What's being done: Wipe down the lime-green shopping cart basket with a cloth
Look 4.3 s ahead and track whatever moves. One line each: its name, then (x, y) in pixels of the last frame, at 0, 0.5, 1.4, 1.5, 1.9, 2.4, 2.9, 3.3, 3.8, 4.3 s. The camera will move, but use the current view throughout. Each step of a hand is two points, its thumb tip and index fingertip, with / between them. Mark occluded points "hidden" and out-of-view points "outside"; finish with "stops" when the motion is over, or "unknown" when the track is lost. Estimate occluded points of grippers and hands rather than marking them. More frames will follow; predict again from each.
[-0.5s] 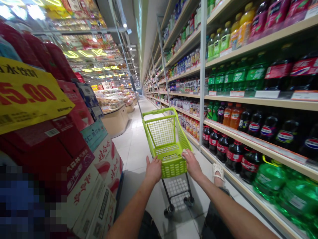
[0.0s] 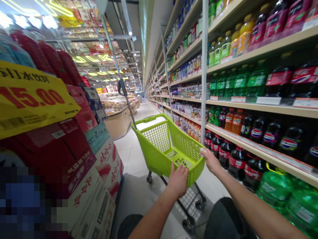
lime-green shopping cart: (168, 149) (166, 159) (160, 158) (161, 159) (159, 161) (157, 164) (157, 163) (159, 159) stops
small white cloth: (202, 151) (193, 170) (196, 152) (183, 154) (182, 155) (135, 161) (151, 160) (150, 158) (165, 157) (179, 153)
left hand: (185, 182)/(187, 167) (170, 170)/(172, 157) (154, 167)/(157, 153) (155, 169)/(158, 154) (145, 167)/(151, 152) (114, 173)/(117, 156) (119, 171)/(125, 154) (139, 165)/(143, 156) (152, 167)/(153, 155) (152, 169)/(154, 155)
right hand: (206, 158)/(199, 153) (201, 183)/(190, 172) (199, 159)/(193, 152) (187, 160)/(180, 154) (186, 157)/(180, 152) (140, 164)/(130, 157) (153, 160)/(147, 158) (155, 160)/(147, 156) (170, 159)/(163, 155) (184, 158)/(178, 154)

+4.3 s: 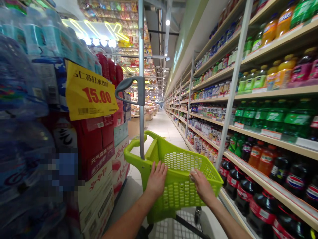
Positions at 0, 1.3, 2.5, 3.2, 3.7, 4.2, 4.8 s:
small white cloth: (192, 173) (214, 180) (184, 178) (194, 177) (187, 176) (177, 175) (172, 174)
left hand: (163, 180)/(167, 166) (178, 188)/(180, 172) (177, 188)/(179, 173) (175, 189)/(178, 174) (174, 188)/(177, 173) (164, 182)/(168, 169) (152, 181)/(155, 166)
right hand: (197, 180)/(190, 174) (217, 187)/(212, 178) (191, 184)/(183, 173) (198, 181)/(192, 173) (190, 178)/(184, 174) (182, 179)/(175, 173) (176, 177)/(170, 170)

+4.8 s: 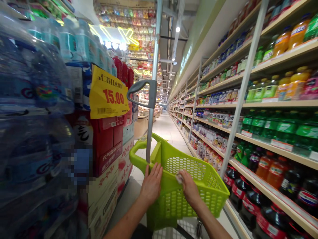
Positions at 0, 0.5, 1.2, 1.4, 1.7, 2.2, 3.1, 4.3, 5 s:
small white cloth: (179, 177) (157, 168) (167, 169) (160, 156) (150, 147) (150, 137) (151, 140) (150, 186) (159, 170)
left hand: (161, 182)/(164, 167) (144, 175)/(150, 163) (142, 167)/(146, 156) stops
right hand: (183, 181)/(177, 172) (159, 171)/(153, 162) (169, 175)/(163, 167) (165, 162)/(159, 154) (150, 156)/(146, 152) (152, 146)/(147, 143) (152, 149)/(146, 146) (149, 193)/(144, 190) (158, 183)/(154, 178)

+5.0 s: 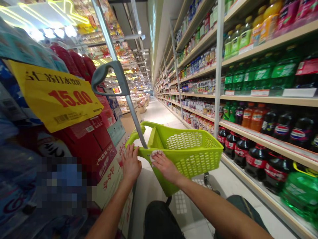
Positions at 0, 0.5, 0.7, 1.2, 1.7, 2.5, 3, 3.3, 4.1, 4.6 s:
small white cloth: (155, 156) (164, 158) (172, 163) (183, 160) (192, 159) (208, 163) (213, 158) (218, 158) (213, 146) (198, 147)
left hand: (136, 160)/(138, 147) (149, 158)/(152, 146) (161, 157)/(166, 145) (168, 156)/(170, 146) (174, 159)/(176, 148) (188, 162)/(191, 150) (190, 163)/(192, 150) (190, 163)/(192, 150) (182, 160)/(183, 148) (177, 161)/(179, 149)
right hand: (156, 167)/(152, 164) (168, 166)/(162, 162) (173, 170)/(167, 167) (187, 167)/(180, 161) (195, 165)/(188, 160) (211, 167)/(203, 161) (220, 165)/(211, 156) (224, 165)/(215, 158) (219, 155)/(212, 145) (204, 154)/(195, 146)

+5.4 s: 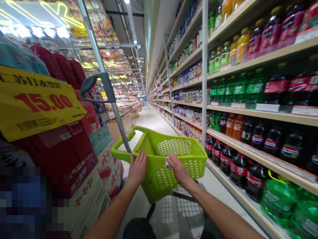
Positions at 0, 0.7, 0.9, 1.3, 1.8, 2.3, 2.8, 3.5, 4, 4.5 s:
small white cloth: (169, 162) (164, 159) (173, 156) (174, 160) (166, 156) (189, 155) (196, 155) (168, 157) (167, 155) (155, 151)
left hand: (143, 166)/(147, 154) (142, 168)/(147, 155) (143, 169)/(147, 155) (143, 169)/(147, 156) (143, 170)/(146, 156) (144, 169)/(147, 156) (145, 166)/(147, 154) (147, 166)/(148, 153) (165, 159)/(167, 151) (156, 157)/(159, 153)
right hand: (174, 165)/(166, 160) (171, 164)/(164, 158) (175, 161)/(169, 154) (176, 160)/(170, 157) (166, 157)/(164, 155) (191, 159)/(185, 153) (201, 159)/(194, 154) (175, 163)/(167, 157) (167, 160)/(165, 149) (180, 167)/(172, 155)

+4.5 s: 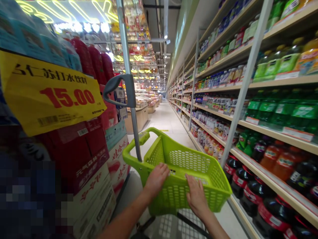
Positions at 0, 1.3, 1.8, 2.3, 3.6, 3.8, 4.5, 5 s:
small white cloth: (165, 167) (167, 169) (174, 171) (185, 175) (154, 168) (157, 166) (149, 164) (166, 172)
left hand: (166, 175)/(170, 170) (167, 177)/(170, 171) (176, 180)/(178, 175) (188, 185)/(189, 181) (148, 168)/(152, 160) (157, 168)/(156, 160) (146, 163)/(151, 157) (163, 178)/(167, 175)
right hand: (192, 194)/(185, 175) (185, 191)/(180, 175) (191, 191)/(188, 176) (198, 193)/(193, 178) stops

